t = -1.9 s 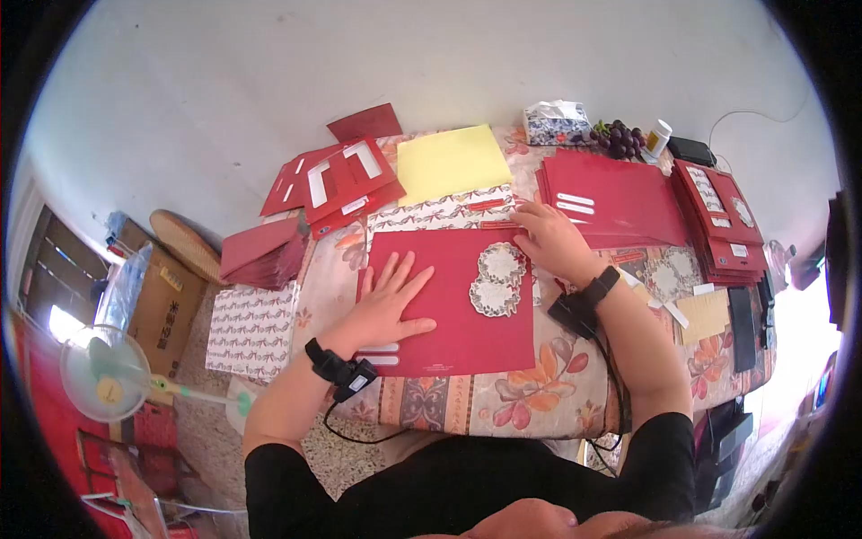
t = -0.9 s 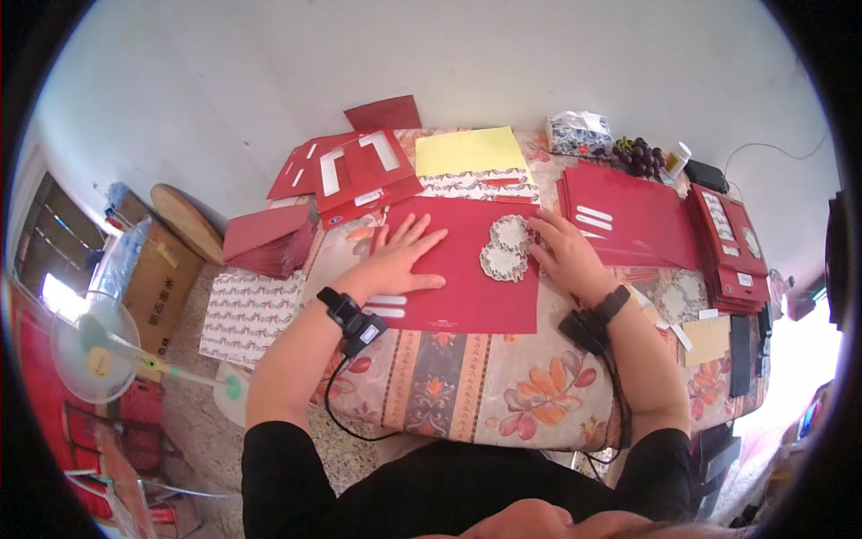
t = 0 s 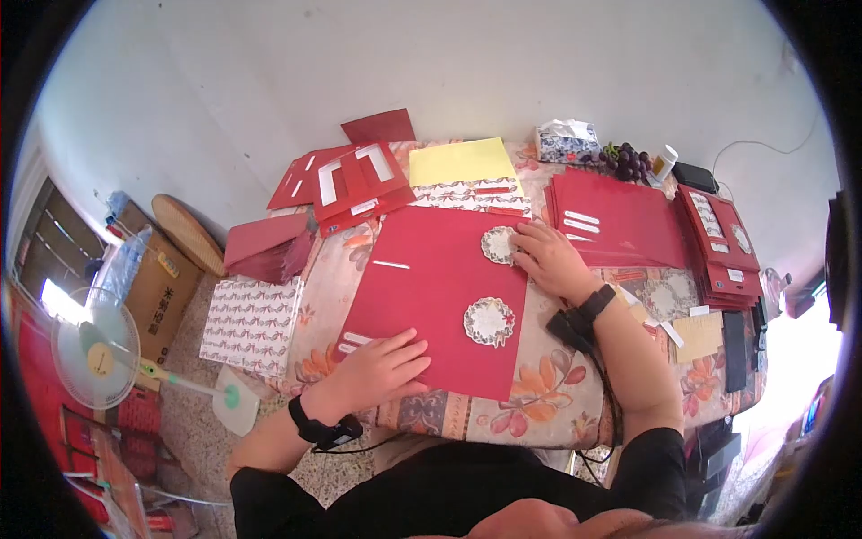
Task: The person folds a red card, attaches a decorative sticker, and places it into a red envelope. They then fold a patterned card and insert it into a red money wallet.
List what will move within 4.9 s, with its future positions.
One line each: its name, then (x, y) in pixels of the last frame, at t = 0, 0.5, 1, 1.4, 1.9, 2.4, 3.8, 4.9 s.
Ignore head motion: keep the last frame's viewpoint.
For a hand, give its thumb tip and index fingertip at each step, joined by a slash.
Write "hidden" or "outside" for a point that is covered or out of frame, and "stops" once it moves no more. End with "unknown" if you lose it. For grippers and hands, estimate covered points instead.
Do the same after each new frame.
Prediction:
red card with wreath decoration: (431, 327) (407, 182) (450, 249) (456, 253) (478, 253) (466, 250) (469, 230) (455, 245)
left hand: (422, 394)/(427, 359) (316, 205)/(328, 200) (422, 272)/(429, 253) (432, 289)/(440, 268) (436, 287)/(451, 268) (439, 294)/(451, 276) (428, 271)/(441, 265) (412, 260)/(424, 255)
right hand: (520, 257)/(518, 242) (521, 233)/(508, 218) (497, 271)/(486, 261) (499, 282)/(486, 270) (510, 290)/(497, 278) (498, 290)/(488, 270) (506, 279)/(498, 269) (502, 288)/(493, 285)

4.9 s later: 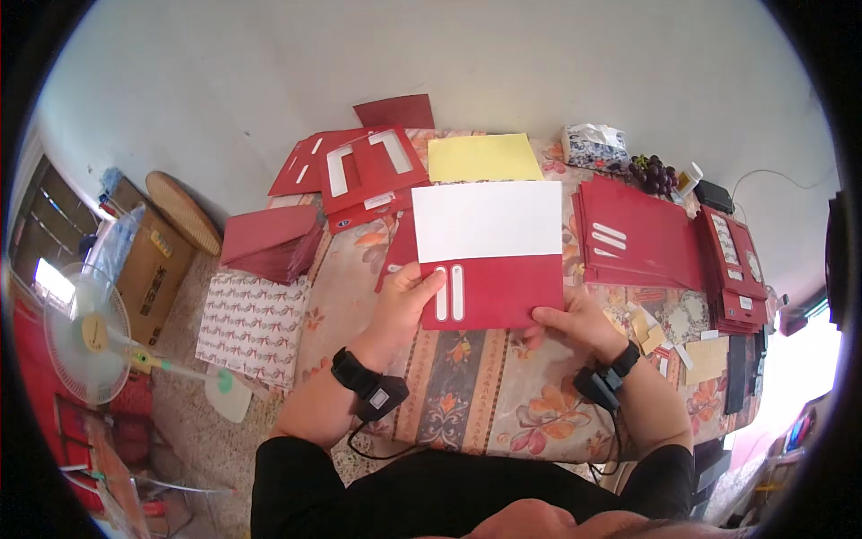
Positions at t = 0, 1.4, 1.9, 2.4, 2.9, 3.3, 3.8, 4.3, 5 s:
red card with wreath decoration: (489, 259) (498, 298) (498, 301) (499, 327) (498, 326) (509, 351) (496, 367) (496, 358) (492, 367)
left hand: (440, 272)/(452, 266) (459, 308)/(469, 287) (463, 312)/(469, 285) (466, 318)/(481, 304) (463, 318)/(478, 304) (449, 279)/(488, 302) (489, 350)/(493, 359) (490, 348)/(488, 351) (493, 349)/(494, 357)
right hand: (537, 310)/(525, 304) (558, 294)/(551, 271) (553, 296)/(541, 273) (554, 298)/(550, 284) (553, 298)/(548, 287) (557, 301)/(550, 294) (542, 310)/(528, 297) (535, 304)/(523, 303) (526, 307)/(518, 310)

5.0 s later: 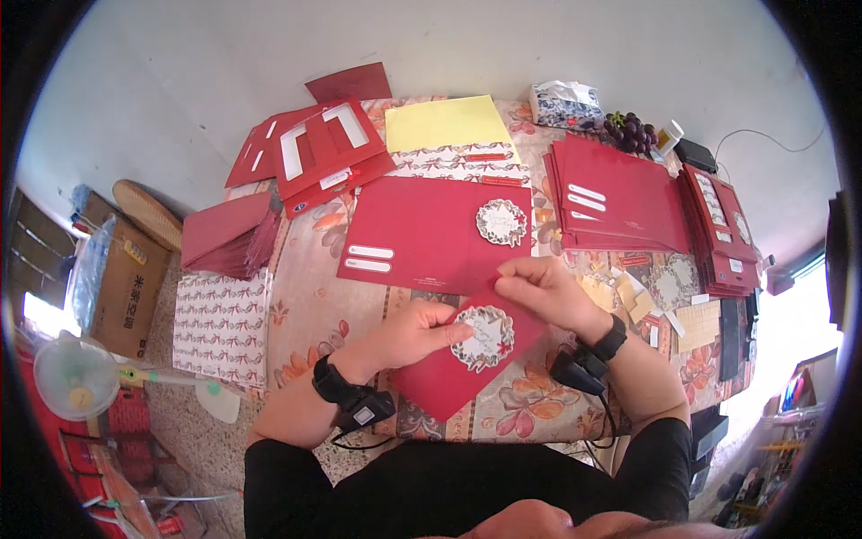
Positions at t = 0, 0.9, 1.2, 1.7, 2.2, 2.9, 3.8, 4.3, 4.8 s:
red card with wreath decoration: (467, 350) (461, 334) (461, 328) (467, 295) (461, 266) (456, 246) (471, 276) (445, 291) (498, 219)
left hand: (467, 331)/(469, 339) (438, 278)/(444, 295) (428, 275)/(434, 284) (454, 303)/(464, 295) (444, 287)/(455, 280) (450, 299)/(456, 304) (441, 287)/(449, 295) (384, 241)/(400, 243) (408, 255)/(407, 231)
right hand: (499, 283)/(490, 287) (498, 281)/(497, 298) (491, 290)/(503, 308) (513, 261)/(503, 279) (484, 314)/(475, 313) (490, 307)/(476, 309) (505, 275)/(506, 291) (493, 309)/(497, 317) (543, 247)/(534, 241)

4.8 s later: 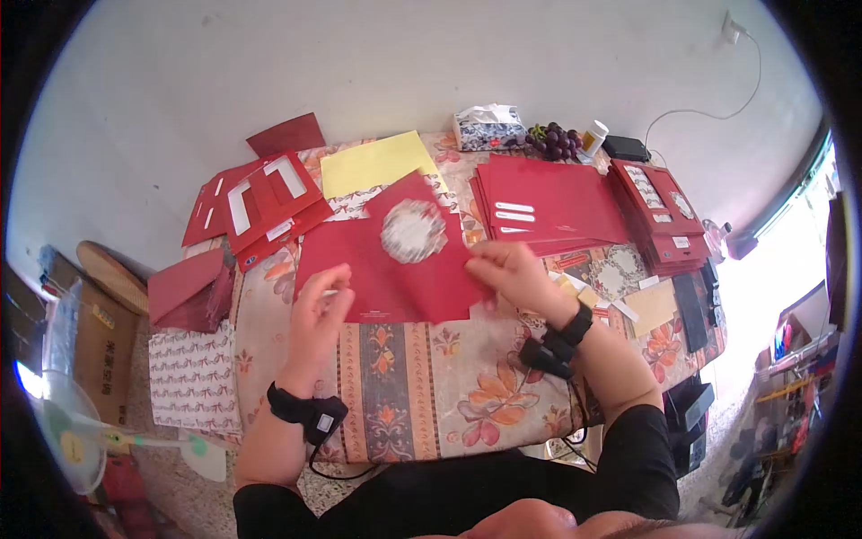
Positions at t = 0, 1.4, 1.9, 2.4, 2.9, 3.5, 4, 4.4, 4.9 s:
red card with wreath decoration: (424, 247) (501, 213) stops
red card with wreath decoration: (377, 271) (358, 288) (278, 213) (388, 274) (399, 287) (404, 265) (374, 255) (372, 266) (376, 257)
left hand: (347, 292)/(344, 270) (336, 317)/(328, 312) (212, 301)/(224, 285) (339, 294)/(352, 281) (377, 331)/(378, 305) (373, 329)/(377, 297) (352, 304)/(361, 282) (353, 300)/(364, 285) (354, 294)/(369, 281)
right hand: (471, 265)/(463, 261) (495, 247)/(492, 237) (458, 289)/(447, 268) (451, 295)/(436, 281) (451, 316)/(434, 301) (454, 299)/(437, 280) (453, 331)/(414, 307) (430, 314)/(416, 311) (434, 308)/(423, 301)

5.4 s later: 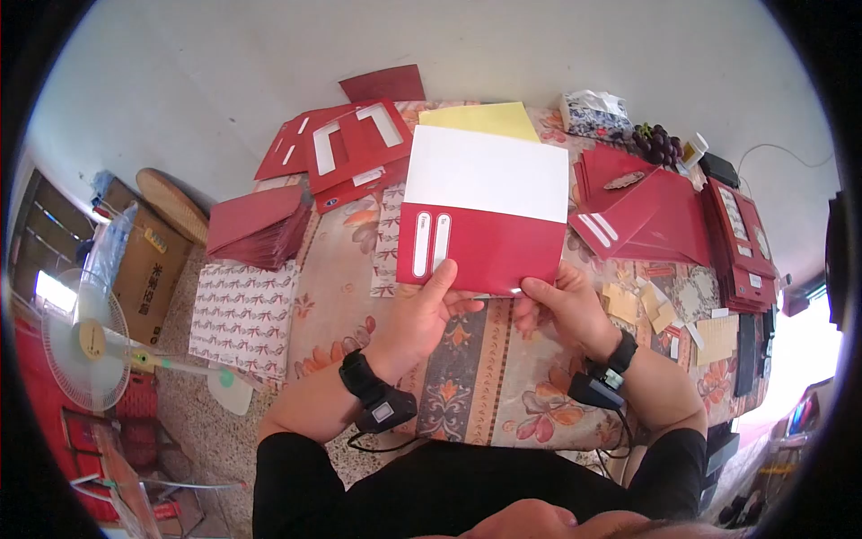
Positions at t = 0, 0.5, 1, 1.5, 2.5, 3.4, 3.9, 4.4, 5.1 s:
red card with wreath decoration: (485, 216) (494, 201) (509, 213) (480, 215) (509, 271) (509, 309) (515, 345) (509, 354) (510, 352)
left hand: (449, 261)/(463, 251) (452, 261)/(466, 253) (469, 278)/(484, 262) (433, 249)/(446, 238) (455, 278)/(463, 258) (454, 288)/(467, 277) (472, 311)/(485, 312) (481, 348)/(490, 340) (489, 346)/(493, 343)
right hand: (530, 282)/(519, 278) (550, 268)/(540, 262) (533, 279)/(521, 269) (550, 269)/(531, 267) (559, 270)/(546, 256) (565, 271)/(559, 267) (561, 298)/(552, 298) (557, 302)/(535, 286) (539, 293)/(535, 294)

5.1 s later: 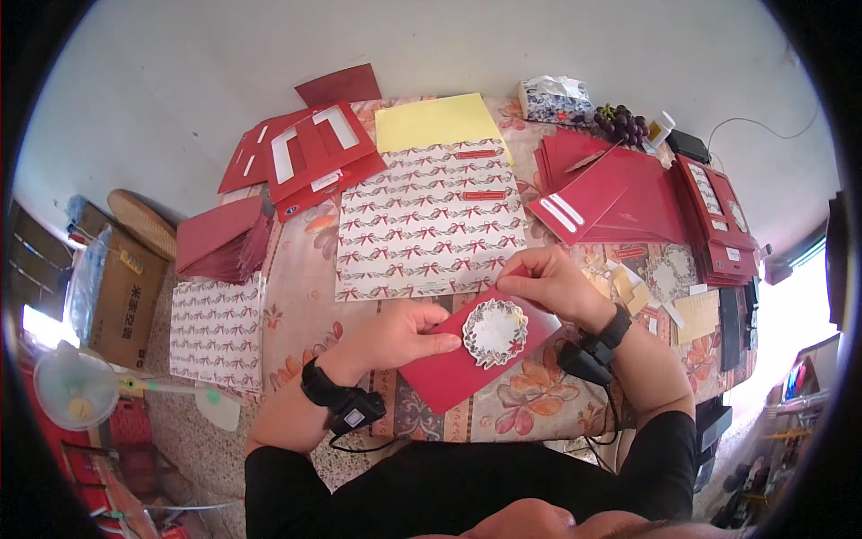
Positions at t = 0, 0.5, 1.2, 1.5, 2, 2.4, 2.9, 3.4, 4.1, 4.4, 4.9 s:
red card with wreath decoration: (478, 348) (466, 361) (450, 318) (465, 308) (450, 269) (472, 248) (582, 159) (634, 192) (594, 175) stops
white card with ribbon pattern: (431, 241) (431, 241) (431, 241) (431, 241) (431, 241) (431, 241) (431, 241) (431, 241) (441, 237) (400, 181) (456, 234)
left hand: (455, 343)/(460, 339) (468, 333)/(467, 339) (435, 288)/(437, 302) (443, 292)/(450, 302) (441, 290)/(451, 287) (442, 302)/(444, 282) (435, 303)/(435, 263) (438, 304)/(436, 273) (426, 284)/(431, 267) (334, 266)/(356, 246) (421, 280)/(431, 258)
right hand: (501, 285)/(498, 287) (485, 297)/(481, 299) (498, 273)/(484, 277) (509, 265)/(496, 266) (486, 295)/(486, 300) (500, 283)/(502, 280) (594, 193)/(593, 155) (638, 202)/(634, 194) (605, 212)/(617, 214) (527, 271)/(529, 201) (517, 268)/(501, 250)

